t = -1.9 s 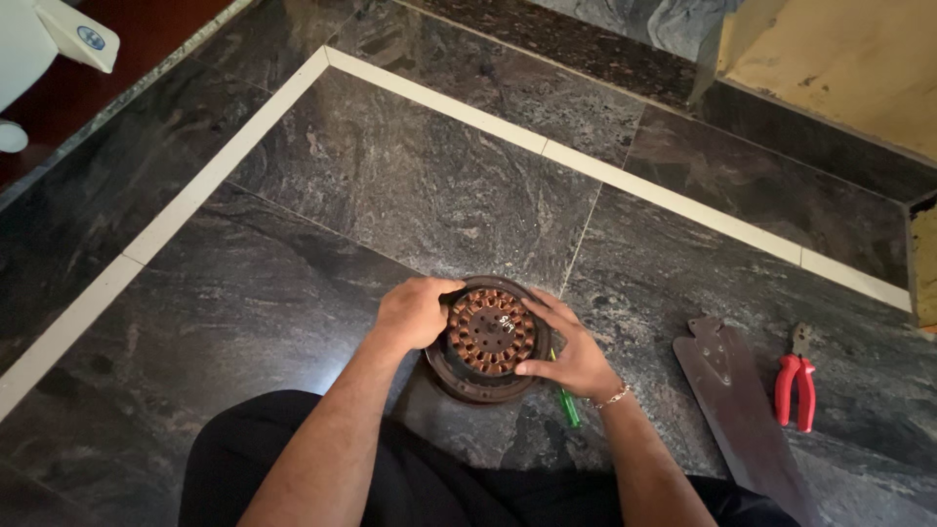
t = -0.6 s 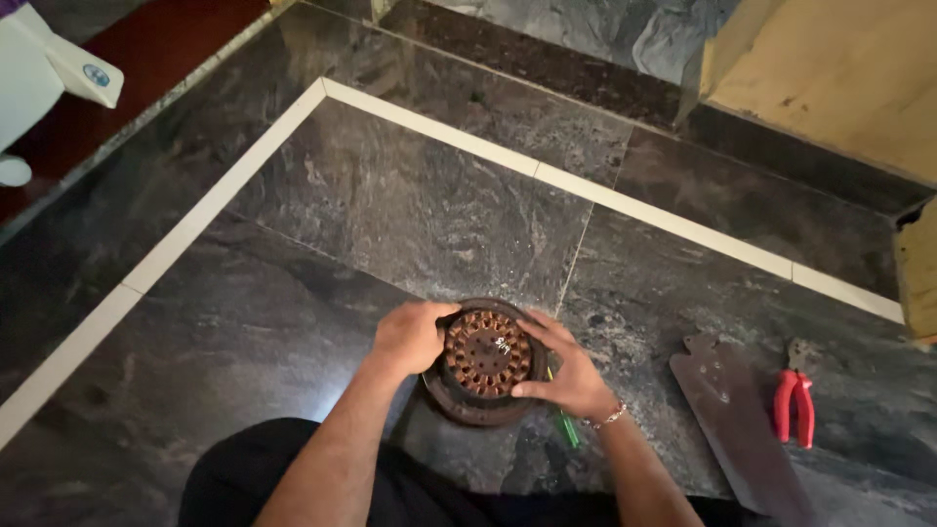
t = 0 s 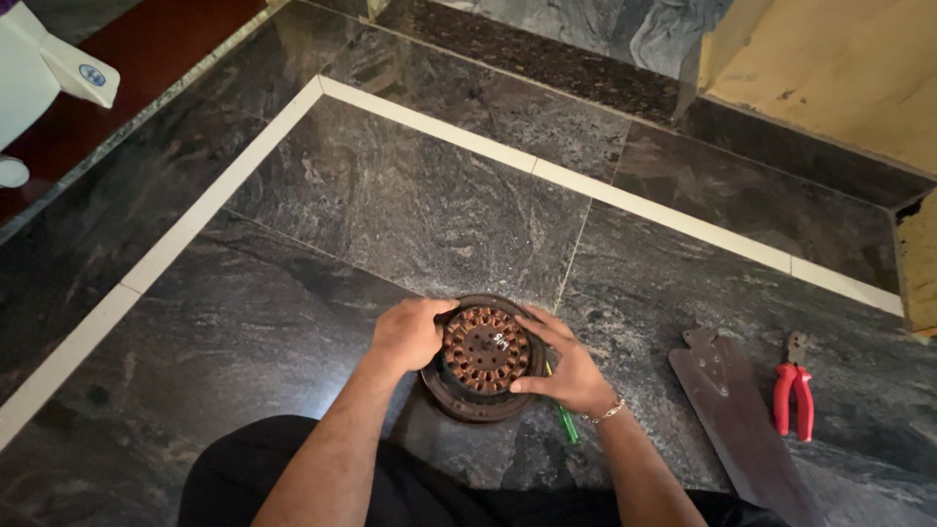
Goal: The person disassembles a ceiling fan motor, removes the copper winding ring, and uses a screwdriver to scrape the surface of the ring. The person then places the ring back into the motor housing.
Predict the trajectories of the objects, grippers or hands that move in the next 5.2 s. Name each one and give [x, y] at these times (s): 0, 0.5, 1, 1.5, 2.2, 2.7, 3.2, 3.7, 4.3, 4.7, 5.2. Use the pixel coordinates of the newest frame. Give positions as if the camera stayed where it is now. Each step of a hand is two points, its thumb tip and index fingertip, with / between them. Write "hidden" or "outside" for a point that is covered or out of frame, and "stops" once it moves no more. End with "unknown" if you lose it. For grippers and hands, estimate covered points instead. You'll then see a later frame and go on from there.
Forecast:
copper-wound fan stator with brown cover and capacitor: [485, 353] [481, 358] [481, 357] [487, 356] [489, 350] [487, 351] [487, 349] [488, 352] [481, 347] [466, 350] [478, 352]
left hand: [441, 327]/[455, 302] [436, 328]/[459, 304] [440, 326]/[459, 304] [447, 325]/[461, 304] [453, 325]/[461, 304] [441, 327]/[453, 304] [446, 324]/[454, 302] [485, 310]/[473, 312] [473, 384]/[445, 400] [464, 392]/[441, 405] [434, 368]/[418, 373]
right hand: [511, 392]/[517, 321] [497, 416]/[512, 314] [476, 415]/[518, 310] [492, 407]/[515, 313] [480, 394]/[529, 312] [478, 398]/[525, 315] [475, 391]/[523, 311] [470, 393]/[513, 316] [470, 388]/[512, 313] [456, 392]/[498, 317] [467, 391]/[508, 314]

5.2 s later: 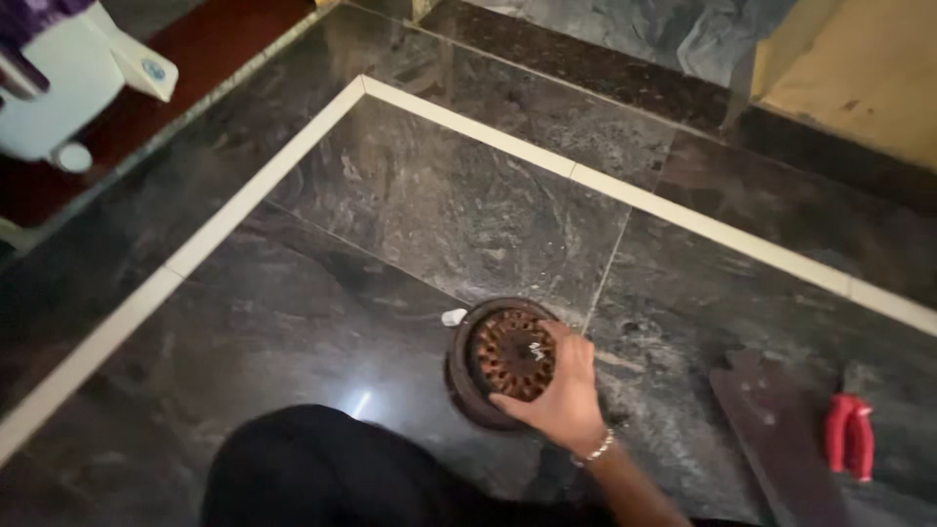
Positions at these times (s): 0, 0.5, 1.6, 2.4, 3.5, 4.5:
copper-wound fan stator with brown cover and capacitor: [511, 356] [516, 352] [511, 362] [508, 360] [513, 361] [596, 349]
left hand: [481, 369]/[465, 372] [543, 465]/[531, 454] [472, 328]/[480, 304] [469, 328]/[481, 302] [476, 327]/[493, 308] [515, 304]/[516, 290]
right hand: [498, 395]/[544, 320] [502, 391]/[549, 324] [502, 407]/[544, 325] [496, 405]/[543, 325] [498, 415]/[543, 326] [653, 367]/[606, 318]

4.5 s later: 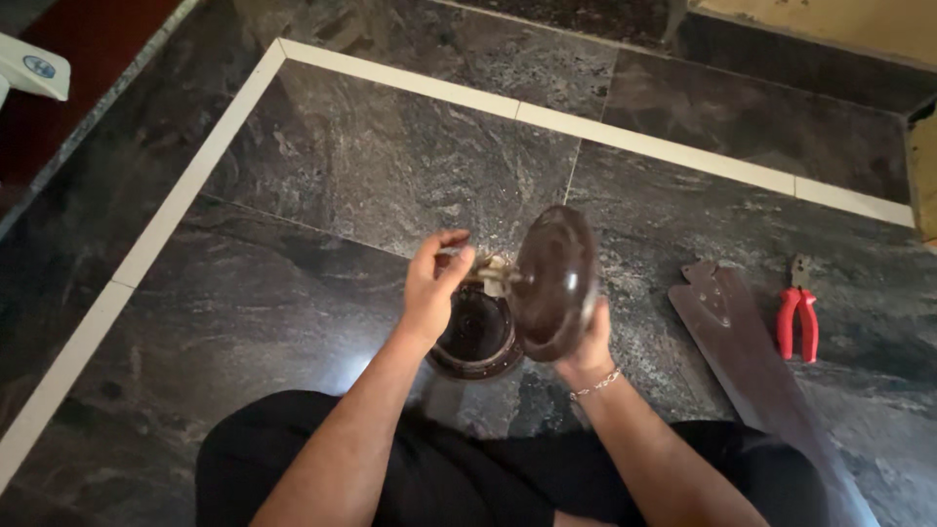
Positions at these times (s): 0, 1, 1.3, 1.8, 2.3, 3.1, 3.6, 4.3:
copper-wound fan stator with brown cover and capacitor: [553, 284] [576, 282] [583, 275] [623, 266] [636, 261] [612, 271] [637, 253] [569, 265]
dark brown bowl-shaped motor housing: [473, 331] [473, 331] [473, 331] [474, 325] [463, 306] [476, 268] [445, 271] [451, 300]
copper-coloured metal ring: hidden [470, 321] [470, 321] [470, 321] [466, 303] [455, 283] [447, 268] [451, 298]
left hand: [466, 252]/[468, 238] [452, 231]/[457, 229] [442, 244]/[426, 240] [441, 314]/[426, 295] [439, 289]/[424, 259] [453, 275]/[466, 247] [419, 269]/[412, 234] [419, 286]/[404, 256]
right hand: [608, 292]/[561, 251] [596, 256]/[552, 239] [622, 256]/[579, 235] [669, 257]/[628, 228] [680, 254]/[636, 220] [653, 251]/[607, 229] [680, 240]/[638, 220] [549, 283]/[601, 239]

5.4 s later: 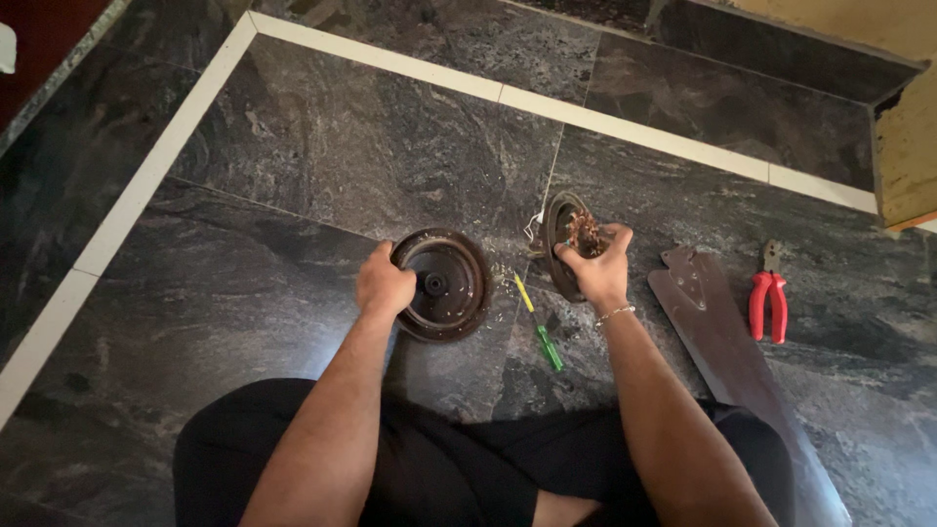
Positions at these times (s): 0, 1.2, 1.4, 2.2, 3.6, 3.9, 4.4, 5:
copper-wound fan stator with brown cover and capacitor: [574, 242] [552, 240] stops
copper-coloured metal ring: [439, 283] [445, 285] [444, 285] [484, 245] [492, 250] [479, 259] [477, 258] [487, 254]
left hand: [405, 271]/[389, 241] [388, 227]/[388, 266] [389, 227]/[388, 267] [433, 221]/[444, 226] [438, 223]/[465, 199] [431, 242]/[451, 192] [425, 259]/[452, 184] [468, 253]/[480, 206]
right hand: [559, 247]/[608, 230] [437, 339]/[444, 324] [440, 334]/[442, 322] [540, 241]/[529, 253] [534, 285]/[532, 279] [481, 324]/[493, 304] [478, 317]/[480, 299] [497, 301]/[484, 286]

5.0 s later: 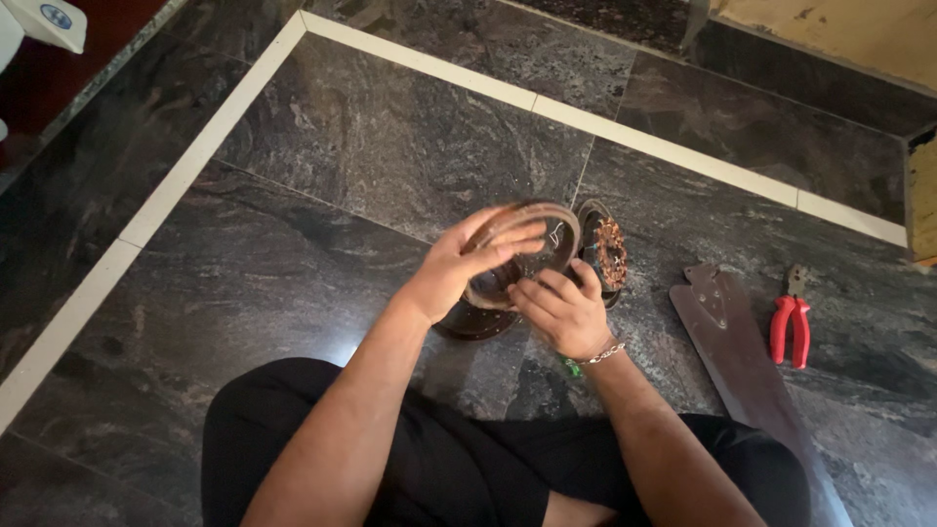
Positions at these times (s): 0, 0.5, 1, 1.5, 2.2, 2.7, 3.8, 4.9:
copper-coloured metal ring: [521, 255] [521, 246] [519, 244] [508, 237] [485, 225] [495, 229] [510, 233] [505, 236]
green and yellow screwdriver: [571, 363] [571, 363] [571, 363] [571, 363] [567, 259] [565, 271] [593, 279] [579, 293]
left hand: [506, 253]/[520, 206] [520, 261]/[544, 244] [523, 263]/[542, 248] [513, 251]/[529, 238] [467, 211]/[492, 226] [479, 211]/[499, 228] [519, 258]/[526, 237] [512, 259]/[518, 245]
right hand: [527, 303]/[515, 287] [538, 278]/[536, 251] [566, 271]/[549, 248] [562, 267]/[554, 258] [567, 275]/[561, 252] [543, 283]/[535, 248] [555, 291]/[551, 255] [546, 303]/[541, 265]

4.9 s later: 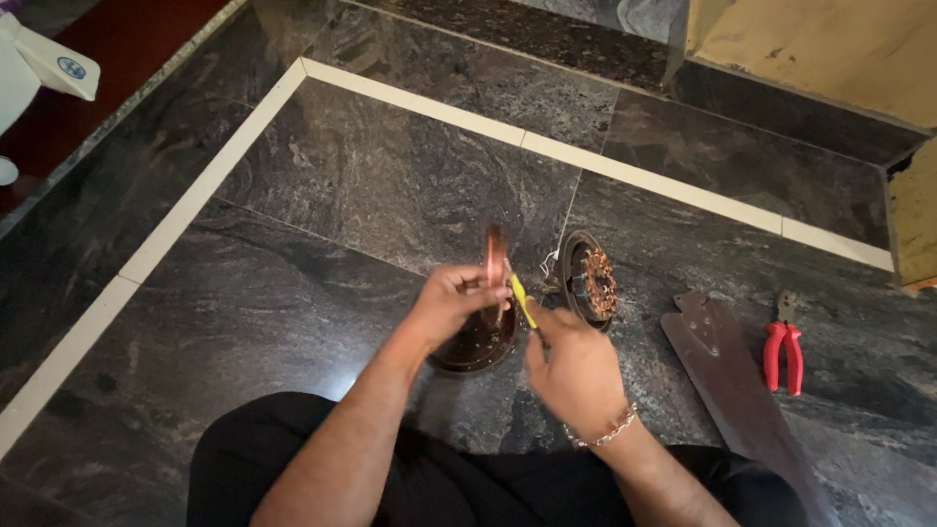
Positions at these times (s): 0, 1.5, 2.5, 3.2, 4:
green and yellow screwdriver: [536, 329] [534, 331] [538, 329] [538, 332] [554, 314]
left hand: [502, 293]/[507, 280] [502, 292]/[506, 272] [500, 295]/[501, 270] [500, 304]/[506, 274] [510, 324]/[519, 291]
right hand: [533, 336]/[528, 299] [533, 337]/[528, 300] [534, 335]/[523, 300] [533, 335]/[522, 297] [549, 315]/[541, 281]

